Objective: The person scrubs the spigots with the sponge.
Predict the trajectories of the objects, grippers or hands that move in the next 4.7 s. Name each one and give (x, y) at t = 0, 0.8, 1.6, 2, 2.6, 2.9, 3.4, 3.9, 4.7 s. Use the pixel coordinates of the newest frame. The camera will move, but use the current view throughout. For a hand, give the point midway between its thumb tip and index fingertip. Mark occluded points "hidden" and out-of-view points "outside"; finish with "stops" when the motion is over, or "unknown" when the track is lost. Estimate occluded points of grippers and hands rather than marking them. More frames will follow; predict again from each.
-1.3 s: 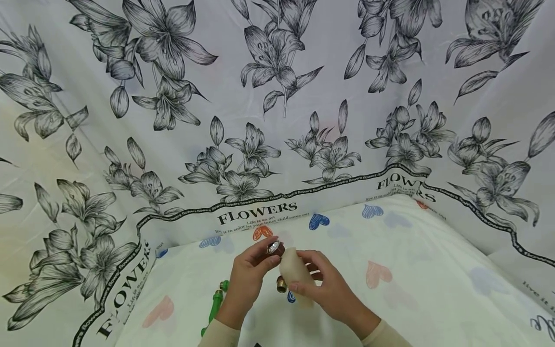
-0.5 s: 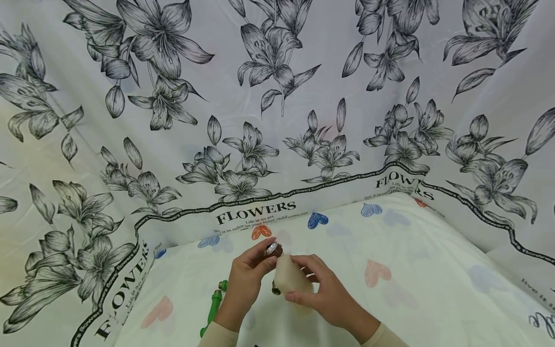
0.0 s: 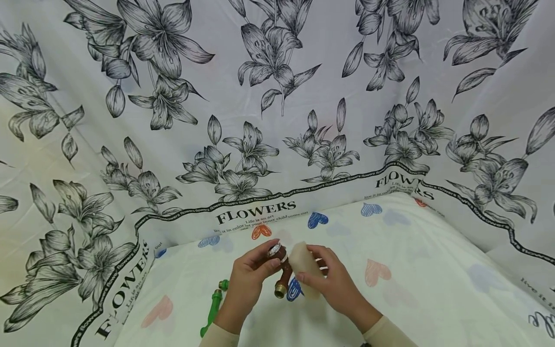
brown spigot with brass thread: (284, 268) (274, 253) (274, 261) (272, 257) (279, 262) (282, 265) (281, 265) (272, 256) (279, 261)
beige sponge: (304, 267) (287, 283) (292, 279) (285, 285) (298, 269) (308, 259) (305, 264) (288, 279) (301, 265)
left hand: (272, 252) (266, 251) (263, 253) (256, 250) (263, 259) (266, 260) (265, 259) (259, 256) (264, 258)
right hand: (295, 261) (279, 280) (283, 276) (279, 284) (290, 264) (299, 254) (297, 258) (282, 276) (292, 261)

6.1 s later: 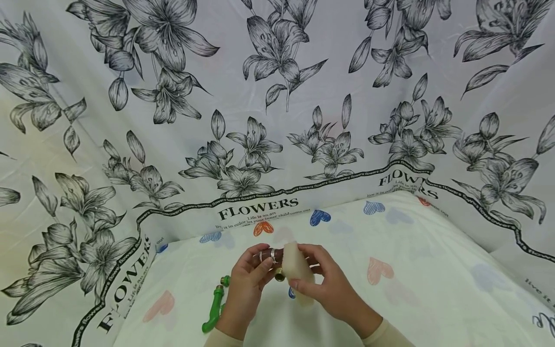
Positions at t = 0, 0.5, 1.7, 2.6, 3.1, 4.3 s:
brown spigot with brass thread: (277, 258) (285, 262) (295, 244) (289, 264) (284, 270) (286, 266)
beige sponge: (297, 268) (310, 257) (289, 275) (310, 254) (301, 261) (308, 257)
left hand: (264, 253) (267, 257) (282, 266) (289, 270) (285, 270) (290, 272)
right hand: (289, 264) (300, 250) (280, 274) (302, 247) (293, 256) (299, 250)

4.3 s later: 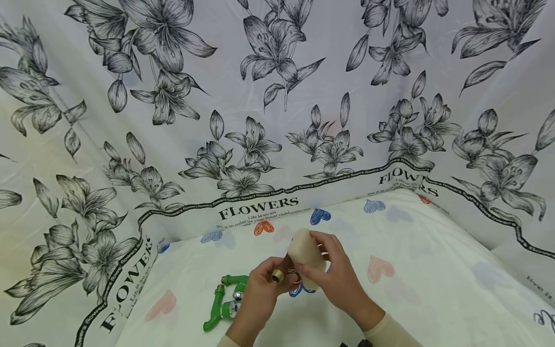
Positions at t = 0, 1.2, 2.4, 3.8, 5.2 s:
brown spigot with brass thread: (285, 265) (290, 244) (277, 269) (279, 248) (276, 241)
beige sponge: (306, 255) (288, 275) (295, 267) (300, 271) (293, 269)
left hand: (289, 271) (278, 267) (281, 268) (276, 260) (273, 253)
right hand: (297, 249) (279, 274) (287, 263) (291, 263) (285, 264)

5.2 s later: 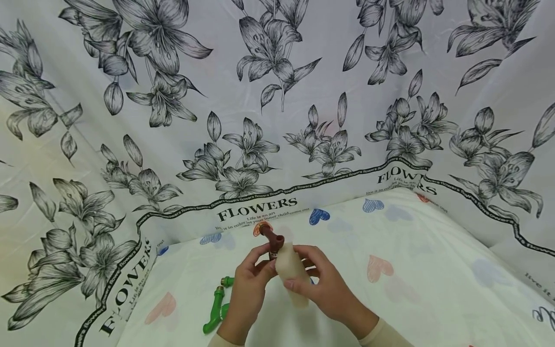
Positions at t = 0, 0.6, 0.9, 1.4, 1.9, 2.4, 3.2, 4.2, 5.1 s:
brown spigot with brass thread: (274, 242) (281, 246) (279, 244) (279, 244) (278, 254) (273, 263) (269, 255) stops
beige sponge: (291, 270) (300, 261) (295, 262) (297, 260) (298, 266) (298, 272) (303, 255) (304, 258) (307, 254)
left hand: (271, 254) (277, 258) (277, 255) (277, 253) (276, 258) (273, 267) (268, 257) stops
right hand: (283, 265) (289, 253) (286, 256) (288, 254) (288, 260) (288, 266) (294, 245) stops

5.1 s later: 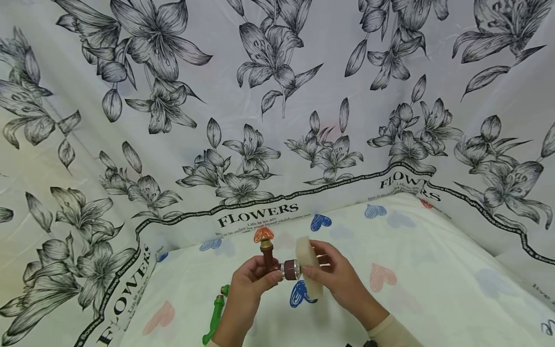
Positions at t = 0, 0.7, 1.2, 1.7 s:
brown spigot with brass thread: (272, 264) (265, 263) (271, 295) (272, 301)
left hand: (272, 267) (262, 265) (267, 296) (264, 296)
right hand: (299, 257) (296, 266) (311, 257) (310, 255)

